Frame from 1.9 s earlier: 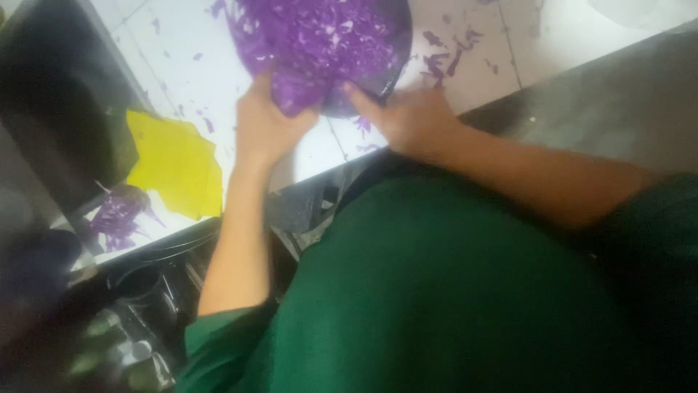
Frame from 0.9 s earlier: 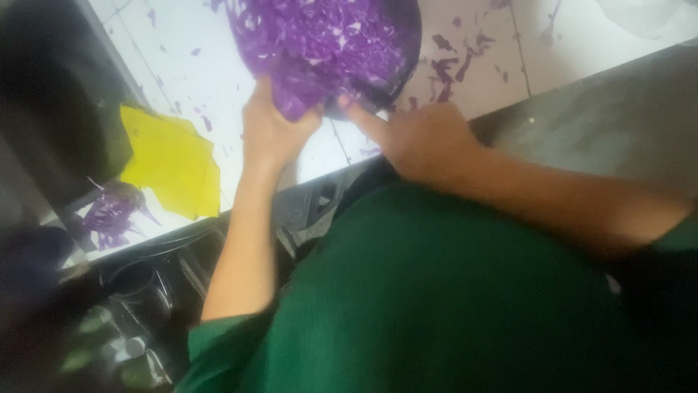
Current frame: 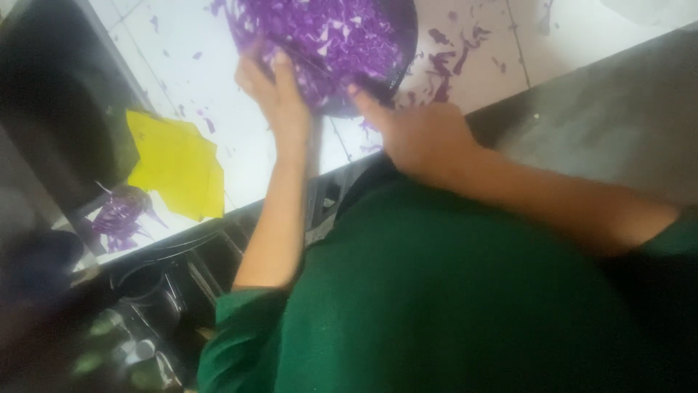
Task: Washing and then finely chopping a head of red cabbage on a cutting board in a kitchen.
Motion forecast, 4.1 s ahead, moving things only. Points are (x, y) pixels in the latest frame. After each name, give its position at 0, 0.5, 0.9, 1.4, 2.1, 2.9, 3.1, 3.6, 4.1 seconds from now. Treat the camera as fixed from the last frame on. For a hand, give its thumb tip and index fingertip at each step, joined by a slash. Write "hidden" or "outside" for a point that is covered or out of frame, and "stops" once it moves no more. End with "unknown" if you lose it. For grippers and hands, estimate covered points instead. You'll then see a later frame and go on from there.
dark-handled kitchen knife: (349, 83) (350, 80) (346, 86) (342, 82) (328, 76) (363, 78) (345, 85) (346, 96) (330, 82)
small red cabbage chunk with core: (303, 76) (307, 86) (307, 87) (304, 84) (296, 84) (298, 87) (302, 89) (302, 91) (299, 84)
left hand: (291, 59)/(260, 34) (302, 84)/(269, 58) (297, 86)/(265, 61) (296, 81)/(262, 57) (292, 83)/(256, 58) (312, 107)/(262, 50) (313, 113)/(270, 48) (325, 104)/(283, 69) (326, 101)/(281, 66)
right hand: (387, 124)/(360, 84) (378, 121)/(357, 82) (371, 125)/(351, 86) (366, 121)/(348, 84) (356, 108)/(337, 77) (392, 112)/(367, 85) (378, 114)/(354, 82) (368, 118)/(348, 98) (367, 113)/(343, 81)

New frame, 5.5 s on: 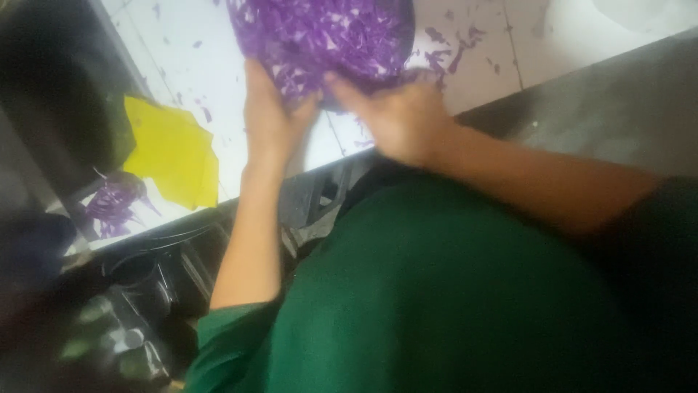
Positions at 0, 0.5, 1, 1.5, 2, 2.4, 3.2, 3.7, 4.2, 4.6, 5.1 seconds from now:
dark-handled kitchen knife: (335, 73) (353, 76) (363, 71) (353, 69) (352, 72) (350, 82) (344, 71) (343, 69) (348, 57) (350, 80) (343, 75)
small red cabbage chunk with core: (294, 79) (295, 79) (290, 71) (294, 69) (292, 73) (291, 78) (287, 77) (286, 77) (280, 80) (292, 83) (294, 87)
left hand: (321, 92)/(275, 54) (322, 89)/(272, 55) (318, 82)/(267, 48) (317, 79)/(256, 50) (317, 84)/(266, 55) (314, 85)/(272, 55) (317, 83)/(267, 48) (315, 86)/(268, 54) (313, 90)/(260, 60) (310, 101)/(256, 49) (313, 106)/(268, 63)
right hand: (365, 105)/(350, 76) (363, 104)/(346, 75) (388, 111)/(367, 75) (367, 110)/(353, 75) (364, 105)/(347, 74) (356, 108)/(349, 77) (370, 114)/(355, 78) (361, 107)/(340, 72) (366, 93)/(351, 63) (368, 108)/(348, 78) (371, 110)/(351, 75)

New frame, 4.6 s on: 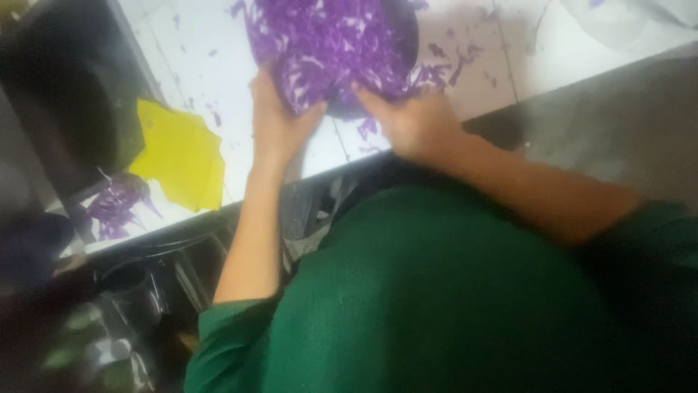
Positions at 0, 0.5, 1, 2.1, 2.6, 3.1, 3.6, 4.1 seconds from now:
dark-handled kitchen knife: (357, 84) (350, 80) (340, 99) (327, 75) (330, 76) (337, 92) (358, 75) (413, 34)
small red cabbage chunk with core: (302, 85) (300, 90) (297, 89) (293, 87) (297, 87) (298, 89) (258, 96) (211, 122)
left hand: (318, 103)/(271, 52) (320, 107)/(280, 66) (320, 105)/(279, 59) (321, 99)/(275, 56) (321, 100)/(275, 59) (326, 98)/(276, 60) (268, 71)/(275, 71) (202, 106)/(226, 91)
right hand: (372, 111)/(356, 82) (375, 113)/(357, 80) (368, 123)/(343, 98) (355, 109)/(333, 80) (357, 110)/(336, 85) (357, 116)/(337, 84) (373, 92)/(358, 63) (429, 75)/(419, 45)

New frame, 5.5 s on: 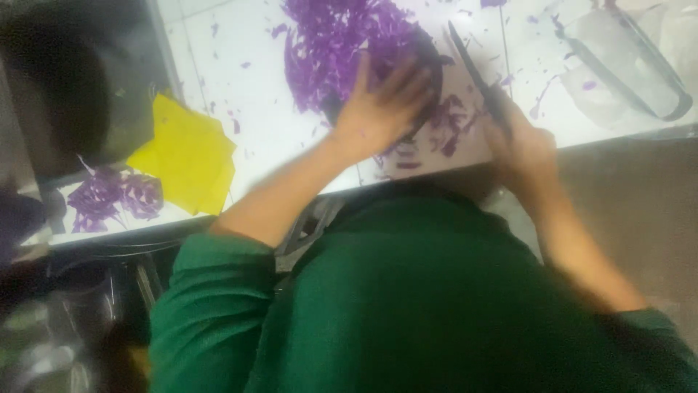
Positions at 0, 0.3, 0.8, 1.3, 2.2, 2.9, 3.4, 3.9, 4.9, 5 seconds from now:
dark-handled kitchen knife: (482, 85) (493, 76) (496, 106) (459, 78) (379, 97) (365, 103) (356, 107) (359, 111) (359, 111) (364, 116)
large rounded red cabbage wedge: hidden hidden outside outside (322, 108) (333, 117) (331, 120) (331, 114) (327, 119) (333, 114)
pile of shredded red cabbage: (344, 46) (345, 10) (338, 43) stops
left hand: (409, 126)/(437, 91) (349, 46)/(371, 6) outside outside (328, 128)/(311, 95) (331, 121)/(329, 107) (331, 120)/(328, 107) (331, 117)/(326, 104) (330, 112)/(324, 95) (331, 112)/(324, 94)
right hand: (487, 125)/(500, 87) (496, 122)/(510, 84) (501, 148)/(511, 113) (477, 113)/(478, 85) (395, 124)/(379, 100) (387, 145)/(366, 112) (379, 147)/(358, 109) (388, 159)/(364, 119) (375, 151)/(356, 112) (378, 152)/(361, 114)

